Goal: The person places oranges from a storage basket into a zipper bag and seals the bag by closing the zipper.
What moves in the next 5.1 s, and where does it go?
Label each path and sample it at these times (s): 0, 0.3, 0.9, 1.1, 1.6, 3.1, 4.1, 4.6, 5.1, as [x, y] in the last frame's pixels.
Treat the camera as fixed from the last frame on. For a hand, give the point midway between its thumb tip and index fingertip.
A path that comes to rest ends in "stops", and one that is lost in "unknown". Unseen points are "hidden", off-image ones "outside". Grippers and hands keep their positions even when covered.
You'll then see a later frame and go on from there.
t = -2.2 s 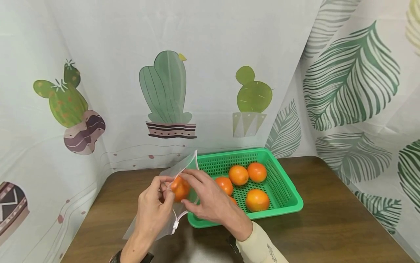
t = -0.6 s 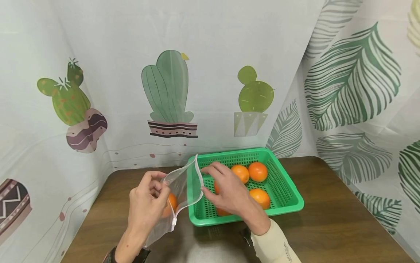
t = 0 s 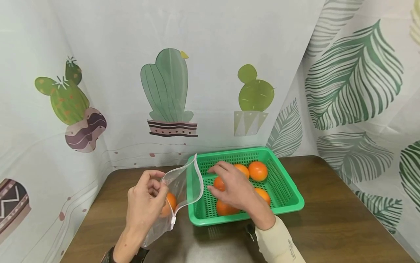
orange: [227, 206] [227, 206] [227, 206] [227, 206] [225, 205] [225, 204] [223, 194] [220, 190] [217, 188]
right hand: [210, 181] [214, 180] [219, 189] [221, 192] [223, 202] [225, 207] [222, 196] [218, 194] [214, 190]

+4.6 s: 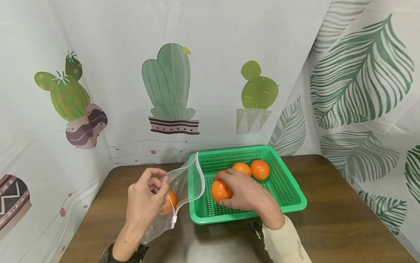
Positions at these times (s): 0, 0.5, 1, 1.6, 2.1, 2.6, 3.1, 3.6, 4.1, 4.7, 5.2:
orange: [222, 190] [219, 187] [213, 183] [204, 178] [192, 180] [185, 185] [183, 188] [176, 194] stops
right hand: [220, 192] [216, 189] [211, 186] [201, 180] [190, 183] [183, 188] [181, 190] [183, 189] [186, 186] [192, 181] [197, 176]

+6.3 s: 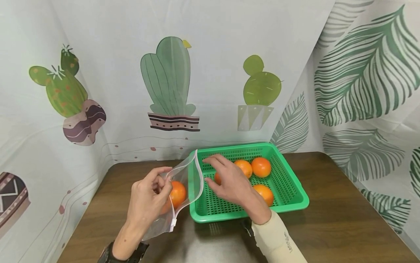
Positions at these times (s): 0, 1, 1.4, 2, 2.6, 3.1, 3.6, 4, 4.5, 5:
orange: [222, 178] [222, 178] [222, 178] [222, 178] [224, 178] [225, 183] [229, 194] [229, 195] [229, 194] [227, 190]
right hand: [206, 171] [210, 172] [212, 173] [216, 174] [216, 180] [220, 187] [226, 199] [226, 200] [226, 198] [223, 193]

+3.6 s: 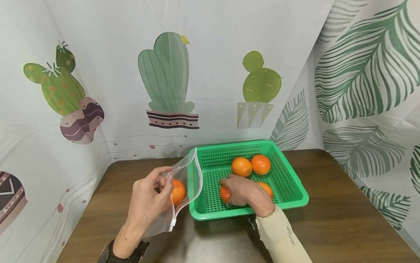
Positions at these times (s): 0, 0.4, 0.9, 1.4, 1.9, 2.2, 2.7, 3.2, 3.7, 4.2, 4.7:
orange: [228, 193] [228, 194] [228, 193] [226, 189] [223, 185] [220, 183] [214, 179] [207, 177] [196, 181] [187, 180] [187, 181]
right hand: [226, 197] [226, 198] [226, 196] [222, 191] [217, 187] [215, 185] [208, 180] [201, 179] [191, 185] [190, 183] [195, 180]

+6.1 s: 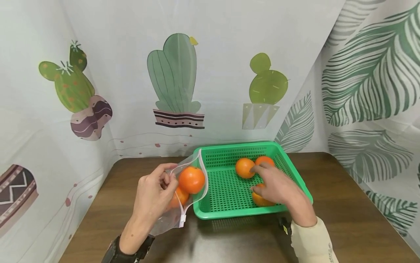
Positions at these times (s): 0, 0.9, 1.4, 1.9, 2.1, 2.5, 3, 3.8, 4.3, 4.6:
clear zipper bag: [179, 194] [182, 192] [181, 187] [180, 186] stops
orange: hidden hidden [164, 203] [162, 199] [161, 199] [157, 197] [159, 193] stops
yellowish orange: [263, 195] [263, 194] [262, 194] [261, 193] [260, 192] [260, 191] [259, 189] [255, 181] [250, 180] [246, 178]
left hand: [176, 173] [179, 172] [176, 161] [173, 156] [172, 156] [171, 154] stops
right hand: [253, 182] [260, 194] [258, 195] [258, 196] [258, 196] [258, 194] [258, 193] [253, 182] [246, 182] [242, 182]

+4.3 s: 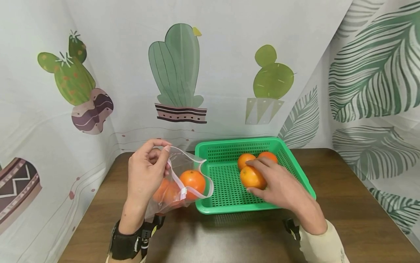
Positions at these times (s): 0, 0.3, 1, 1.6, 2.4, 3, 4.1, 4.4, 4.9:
orange: [192, 183] [192, 184] [192, 185] [192, 185] [190, 184] [189, 186] [182, 187] stops
yellowish orange: [253, 178] [249, 176] [240, 175] [226, 172] [209, 172] [198, 171] [191, 167] [190, 165] [189, 164]
left hand: [171, 147] [171, 147] [173, 148] [173, 148] [174, 149] [176, 150] stops
right hand: [248, 179] [244, 179] [235, 177] [220, 174] [203, 174] [192, 174] [185, 170] [185, 167] [184, 166]

